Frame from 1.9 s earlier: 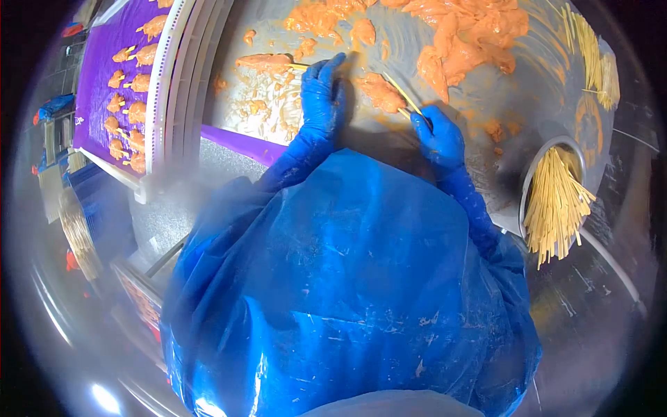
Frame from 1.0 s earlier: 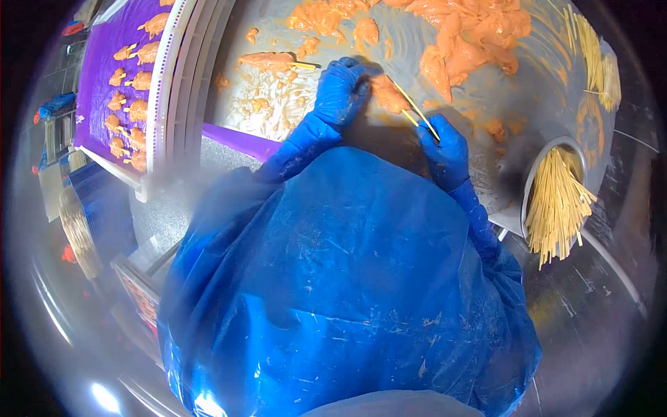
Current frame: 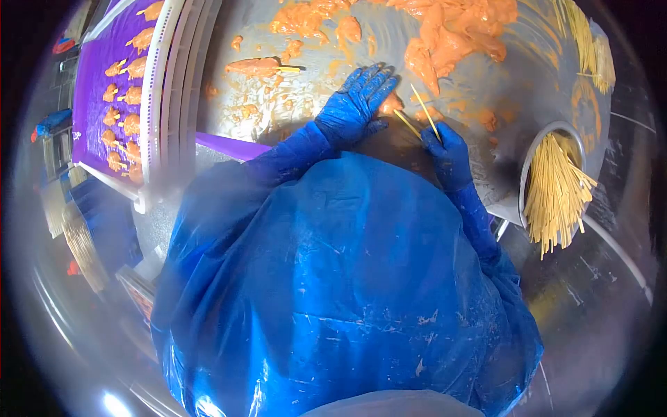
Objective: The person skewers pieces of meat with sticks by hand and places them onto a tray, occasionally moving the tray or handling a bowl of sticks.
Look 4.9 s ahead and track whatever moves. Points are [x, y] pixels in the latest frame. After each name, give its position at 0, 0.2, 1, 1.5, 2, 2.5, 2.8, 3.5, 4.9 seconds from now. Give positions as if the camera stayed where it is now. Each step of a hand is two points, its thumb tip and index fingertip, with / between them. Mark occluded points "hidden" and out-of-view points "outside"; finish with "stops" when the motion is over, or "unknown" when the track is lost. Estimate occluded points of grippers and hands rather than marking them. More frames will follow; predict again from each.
meat skewer: [391, 103] [397, 109] [375, 90] [384, 100] [385, 102] [386, 103] [391, 106] [391, 105] [365, 101]
wooden skewer stick: [425, 112] [424, 109] [420, 107] [421, 108] [421, 110] [419, 111] [413, 110] [416, 113] [387, 99]
left hand: [384, 122]/[398, 79] [387, 129]/[402, 84] [402, 137]/[422, 114] [364, 88]/[376, 69] [363, 84]/[367, 72] [363, 90]/[372, 73] [375, 84]/[381, 76] [372, 83]/[386, 71] [318, 87]/[321, 61]
right hand: [424, 133]/[427, 137] [426, 131]/[428, 136] [421, 127]/[422, 127] [422, 128]/[423, 130] [422, 129]/[422, 130] [419, 131]/[421, 133] [420, 130]/[424, 133] [418, 130]/[420, 131] [416, 120]/[417, 106]

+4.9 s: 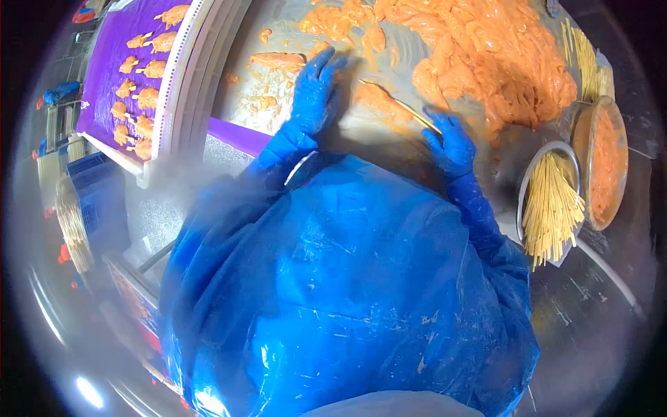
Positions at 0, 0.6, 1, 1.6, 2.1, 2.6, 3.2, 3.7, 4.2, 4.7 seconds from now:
meat skewer: [384, 106] [392, 110] [397, 109] [406, 118] [394, 106] [395, 107] [387, 94] [383, 82] [379, 85] [378, 85]
wooden skewer stick: [404, 106] [439, 105] [446, 108] [426, 115] [427, 115] [431, 119] [445, 112] [436, 113] [436, 108] [435, 107]
left hand: [341, 87]/[348, 62] [374, 88]/[370, 79] [374, 94]/[378, 86] [412, 129]/[420, 94] [384, 91]/[390, 59] [375, 105]/[380, 74] [378, 107]/[391, 103] [395, 98]/[403, 86] [366, 66]/[380, 60] [357, 47]/[378, 58]
right hand: [429, 129]/[431, 116] [428, 133]/[423, 131] [430, 132]/[424, 129] [425, 137]/[427, 135] [426, 138]/[428, 137] [429, 137]/[430, 136] [427, 132]/[423, 132] [419, 131]/[418, 132] [416, 133]/[410, 135] [414, 134]/[406, 136]

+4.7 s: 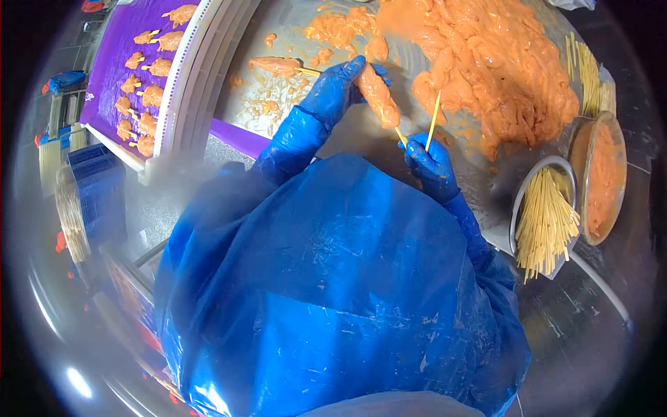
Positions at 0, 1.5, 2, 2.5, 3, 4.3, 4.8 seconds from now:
meat skewer: [377, 96] [151, 25] [159, 3] outside outside outside outside
meat skewer: [277, 66] [277, 66] [277, 66] [277, 66] [277, 66] outside outside
wooden skewer stick: [432, 120] outside outside outside hidden outside outside
left hand: [358, 58]/[379, 68] [82, 179]/[98, 147] [77, 161]/[91, 142] [98, 71]/[103, 56] [113, 29]/[117, 18] [90, 147]/[96, 133] [101, 147]/[99, 132]
right hand: [411, 146]/[403, 147] [185, 24]/[191, 28] outside outside outside outside outside

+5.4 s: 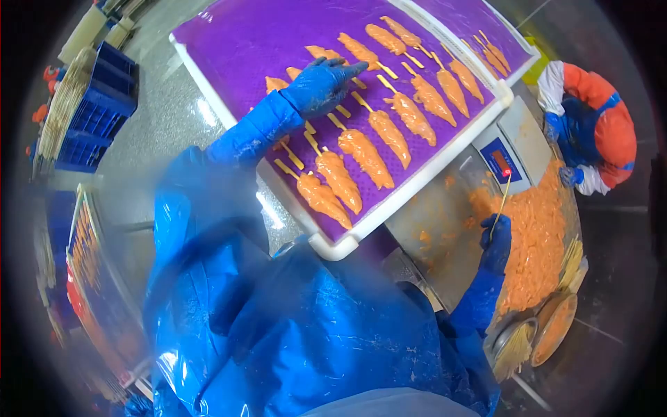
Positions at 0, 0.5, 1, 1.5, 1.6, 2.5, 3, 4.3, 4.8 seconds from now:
wooden skewer stick: [502, 203] [460, 259] [467, 285] [478, 296] [478, 294] [473, 301] [475, 298] [487, 261] [477, 257]
piece of marinated meat: hidden hidden hidden hidden hidden [467, 263] [467, 258] [463, 247] [460, 246]
left hand: [342, 85]/[370, 62] [409, 55]/[420, 46] [498, 233]/[503, 232] [504, 221]/[515, 213] [487, 108]/[490, 94] [487, 90]/[493, 84] [477, 272]/[486, 266] [471, 257]/[479, 253] [468, 260]/[473, 257]
right hand: [501, 220]/[492, 216] [457, 275]/[454, 273] [465, 301]/[462, 299] [474, 311]/[469, 310] [475, 309]/[469, 309] [474, 310]/[467, 309] [472, 312]/[467, 310] [488, 278]/[489, 276] [480, 270]/[481, 266]

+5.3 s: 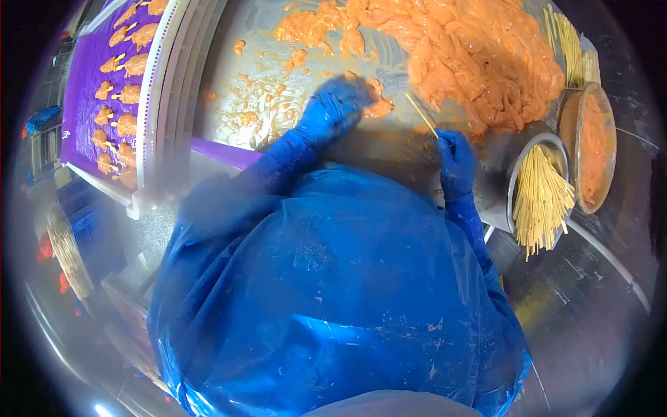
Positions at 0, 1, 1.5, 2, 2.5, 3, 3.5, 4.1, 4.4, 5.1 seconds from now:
wooden skewer stick: [422, 116] [410, 126] [406, 128] [405, 128] [400, 125] [395, 121] stops
left hand: [360, 114]/[371, 106] [371, 111]/[382, 102] [373, 114]/[380, 105] [363, 107]/[369, 95] [371, 114]/[378, 105] [373, 113]/[380, 103] [363, 106]/[368, 92] [363, 107]/[369, 92] [353, 98]/[356, 86] [352, 101]/[360, 89]
right hand: [440, 136]/[439, 128] [434, 148]/[435, 140] [430, 148]/[430, 142] [428, 146]/[429, 141] [424, 143]/[424, 138] [414, 135]/[415, 130] [414, 134]/[414, 130] [403, 125]/[405, 121] [403, 124]/[404, 121] [391, 115]/[393, 111]

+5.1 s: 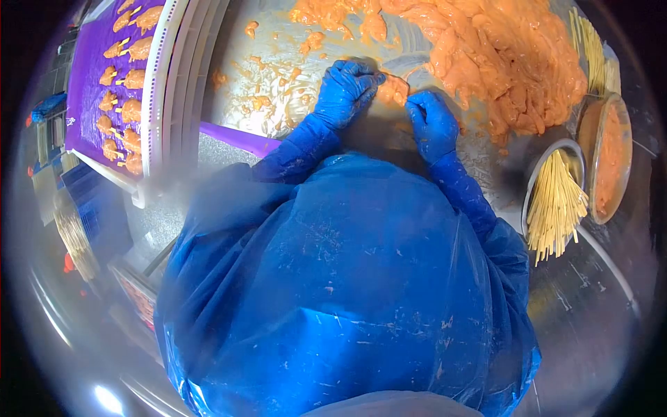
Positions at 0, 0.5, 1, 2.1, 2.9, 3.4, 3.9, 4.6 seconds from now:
wooden skewer stick: [414, 110] [416, 113] [417, 114] [396, 115] [398, 114] [401, 109] [406, 106] [408, 104]
piece of marinated meat: [392, 90] [403, 100] [371, 83] [353, 102] [368, 106] [375, 104] [368, 89] [349, 72]
left hand: [372, 89]/[380, 77] [396, 120]/[405, 80] [408, 117]/[429, 95] [328, 91]/[321, 53] [367, 124]/[360, 82] [362, 107]/[379, 84] [347, 85]/[364, 62] [405, 108]/[406, 67]
right hand: [412, 107]/[415, 102] [428, 124]/[431, 122] [422, 121]/[425, 116] [417, 119]/[412, 119] [408, 122]/[413, 118] [413, 120]/[417, 115] [418, 115]/[413, 105] [417, 115]/[414, 105]

